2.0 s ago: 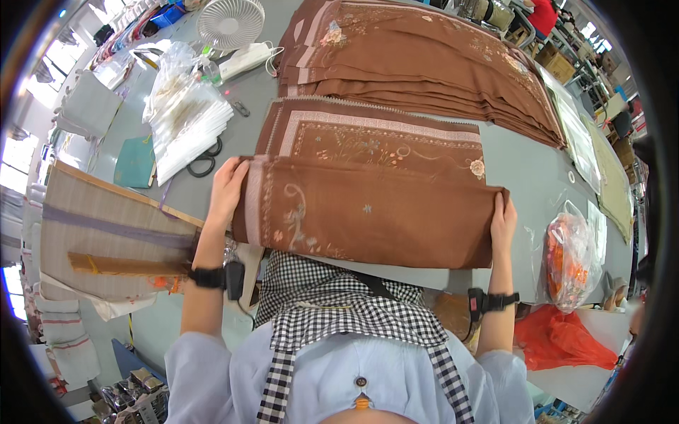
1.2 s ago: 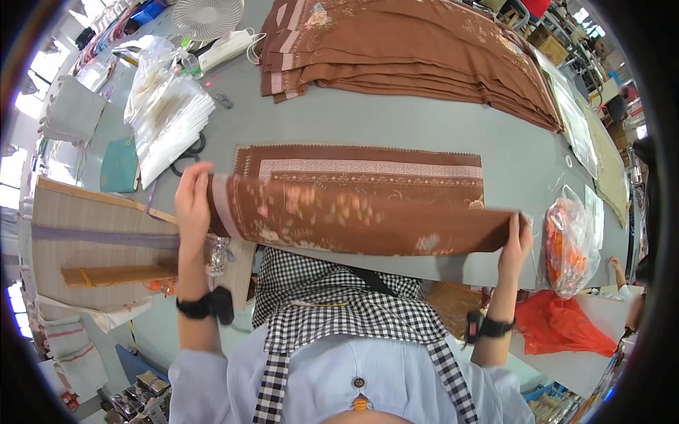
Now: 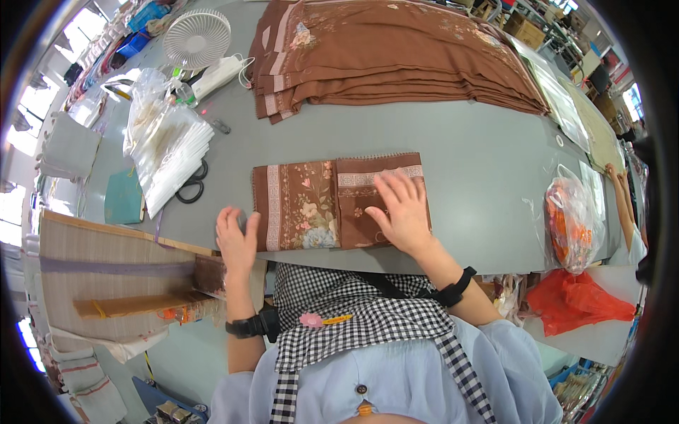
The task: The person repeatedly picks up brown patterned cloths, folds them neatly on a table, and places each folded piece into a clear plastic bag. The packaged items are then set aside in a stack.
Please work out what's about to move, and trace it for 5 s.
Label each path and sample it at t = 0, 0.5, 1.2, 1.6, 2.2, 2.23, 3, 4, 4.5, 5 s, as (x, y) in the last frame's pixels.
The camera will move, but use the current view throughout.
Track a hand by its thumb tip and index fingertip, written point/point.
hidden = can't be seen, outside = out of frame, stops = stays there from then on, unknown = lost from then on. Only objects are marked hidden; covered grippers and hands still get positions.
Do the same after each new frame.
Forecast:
brown floral cloth: (342, 204) (332, 204) (368, 204) (381, 210) (415, 199) (415, 198) (364, 222) (368, 230) (349, 234) (335, 212)
clear plastic bag: hidden hidden hidden hidden (167, 149) (169, 147) (305, 186) (318, 175) (318, 183) (313, 182)
left hand: (252, 217)/(241, 214) (270, 224)/(268, 201) (375, 232)/(357, 189) (328, 237)/(341, 226) (169, 161)/(172, 157) (171, 162)/(174, 159) (325, 234)/(328, 223) (308, 225)/(306, 208) (319, 236)/(332, 209) (327, 234)/(335, 209)
right hand: (368, 216)/(376, 182) (332, 246)/(320, 218) (415, 190)/(407, 189) (355, 215)/(348, 191) (394, 193)/(386, 173) (393, 193)/(385, 173) (346, 210)/(341, 194) (338, 229)/(333, 217) (319, 233)/(314, 206) (345, 253)/(323, 235)

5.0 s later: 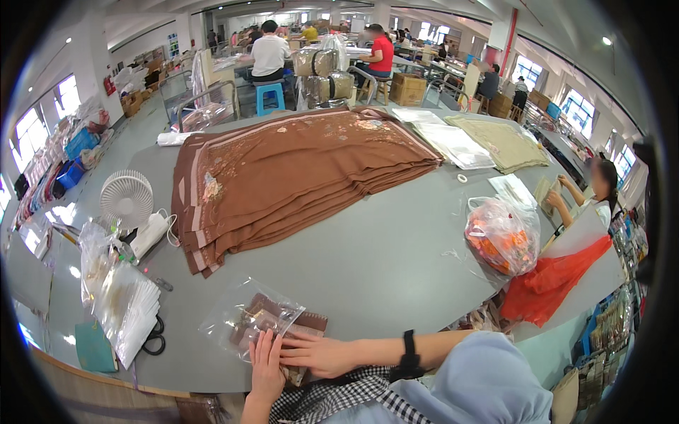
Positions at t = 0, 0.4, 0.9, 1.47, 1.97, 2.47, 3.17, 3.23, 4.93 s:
brown floral cloth: (282, 337) (265, 346) (254, 335) (247, 330) (242, 346) (248, 351) (246, 374) (244, 380) (200, 415)
clear plastic bag: (253, 320) (250, 330) (256, 334) (247, 330) (242, 346) (250, 350) (246, 374) (244, 380) (200, 415)
left hand: (281, 358)/(278, 337) (333, 383)/(330, 368) (326, 388)/(325, 370) (270, 326)/(253, 302) (278, 362)/(259, 344) (292, 383)/(295, 389) (255, 399)/(257, 390) (252, 405)/(251, 396) unknown
right hand: (303, 368)/(277, 360) (313, 354)/(293, 355) (290, 364)/(266, 349) (294, 371)/(272, 355) (311, 340)/(298, 332) (295, 386)/(299, 387) (289, 380)/(274, 375) (289, 382)/(274, 378) (311, 279)/(303, 276)

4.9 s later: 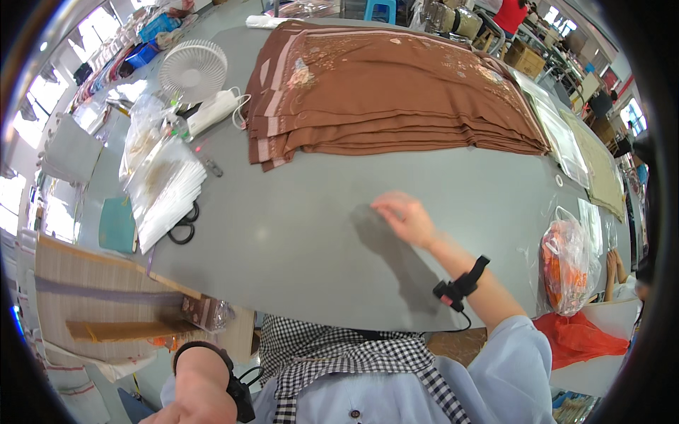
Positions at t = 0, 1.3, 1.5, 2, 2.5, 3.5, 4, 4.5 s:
brown floral cloth: (395, 83) (392, 62) (398, 85) (365, 130) (398, 146) (352, 98) (346, 140) (352, 19)
right hand: (384, 211)/(377, 206) (453, 104)/(454, 95) (433, 100)/(423, 89) outside outside unknown

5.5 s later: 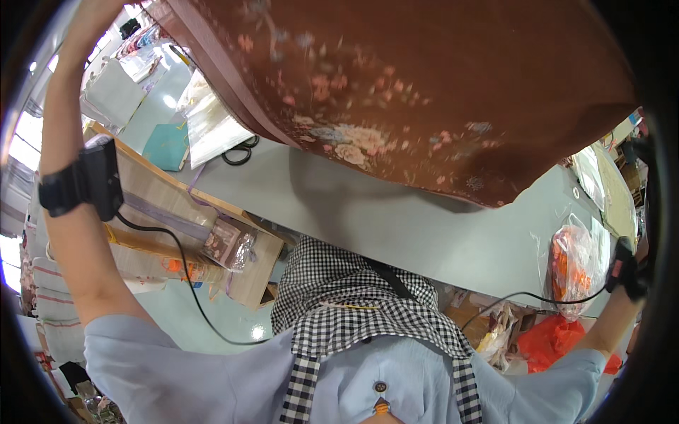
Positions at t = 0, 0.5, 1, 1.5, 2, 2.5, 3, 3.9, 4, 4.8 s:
brown floral cloth: (414, 85) (417, 75) (431, 15) (399, 174) (387, 181) (390, 180) (399, 196) (378, 190) (378, 190) (397, 184)
left hand: outside outside outside (201, 192)/(212, 178) (276, 149)/(278, 151) (275, 232)/(278, 214) (281, 139)/(284, 133) (292, 179)/(281, 173) (293, 185)/(281, 178) (427, 204)/(427, 172)

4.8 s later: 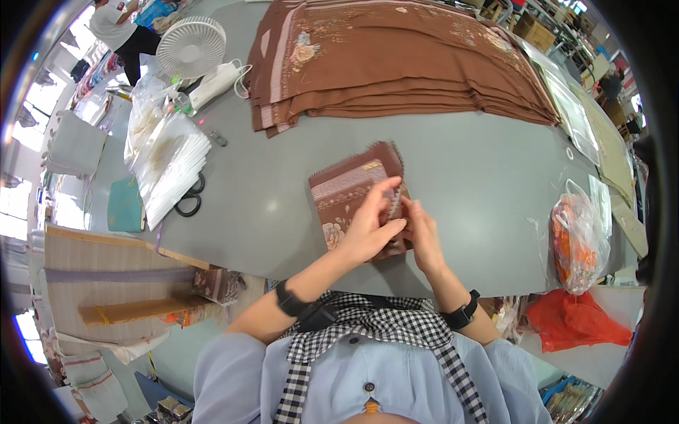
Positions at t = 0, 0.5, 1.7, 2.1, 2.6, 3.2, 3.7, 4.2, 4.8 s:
brown floral cloth: (359, 201) (370, 212) (374, 207) (359, 204) (361, 223) (326, 224) (334, 219) (319, 214) (330, 216)
clear plastic bag: hidden hidden hidden (258, 169) (312, 183) (295, 166) (297, 171) (288, 181) (314, 192)
left hand: (396, 223)/(390, 182) (380, 253)/(367, 212) (144, 162)/(140, 154) (270, 213)/(269, 202) (313, 244)/(310, 243) (298, 206)/(293, 200) (310, 233)/(315, 209) (306, 236)/(322, 210) (365, 309)/(372, 303)
right hand: (399, 209)/(392, 199) (409, 200)/(410, 182) (358, 205)/(360, 182) (357, 200)/(353, 185) (350, 222)/(350, 208) (307, 250)/(307, 241) (317, 234)/(316, 222) (292, 224)/(289, 188) (362, 256)/(341, 250)

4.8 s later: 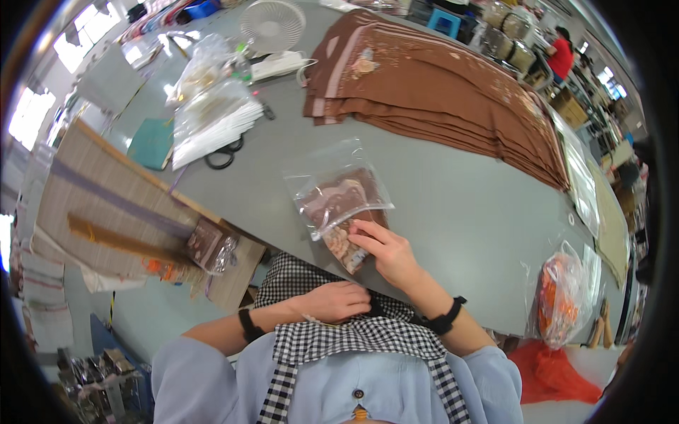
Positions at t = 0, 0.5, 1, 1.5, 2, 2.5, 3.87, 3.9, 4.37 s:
brown floral cloth: (345, 215) (338, 205) (343, 210) (331, 205) (326, 218) (325, 216) (210, 245) (210, 245) hidden
clear plastic bag: (337, 189) (340, 204) (343, 210) (331, 205) (326, 218) (325, 216) (210, 245) (210, 245) hidden
left hand: (358, 305)/(367, 299) (364, 305)/(375, 277) (363, 216)/(364, 184) (363, 229)/(360, 187) (297, 271)/(300, 279) (284, 262)/(287, 267) (202, 259)/(193, 262) (194, 251)/(185, 252) (326, 101)/(329, 96)
right hand: (370, 252)/(354, 240) (342, 239)/(329, 216) (349, 251)/(349, 220) (393, 241)/(389, 222) (347, 272)/(341, 264) (355, 260)/(354, 255) (355, 250)/(345, 236) (354, 251)/(344, 237) (367, 233)/(362, 227)

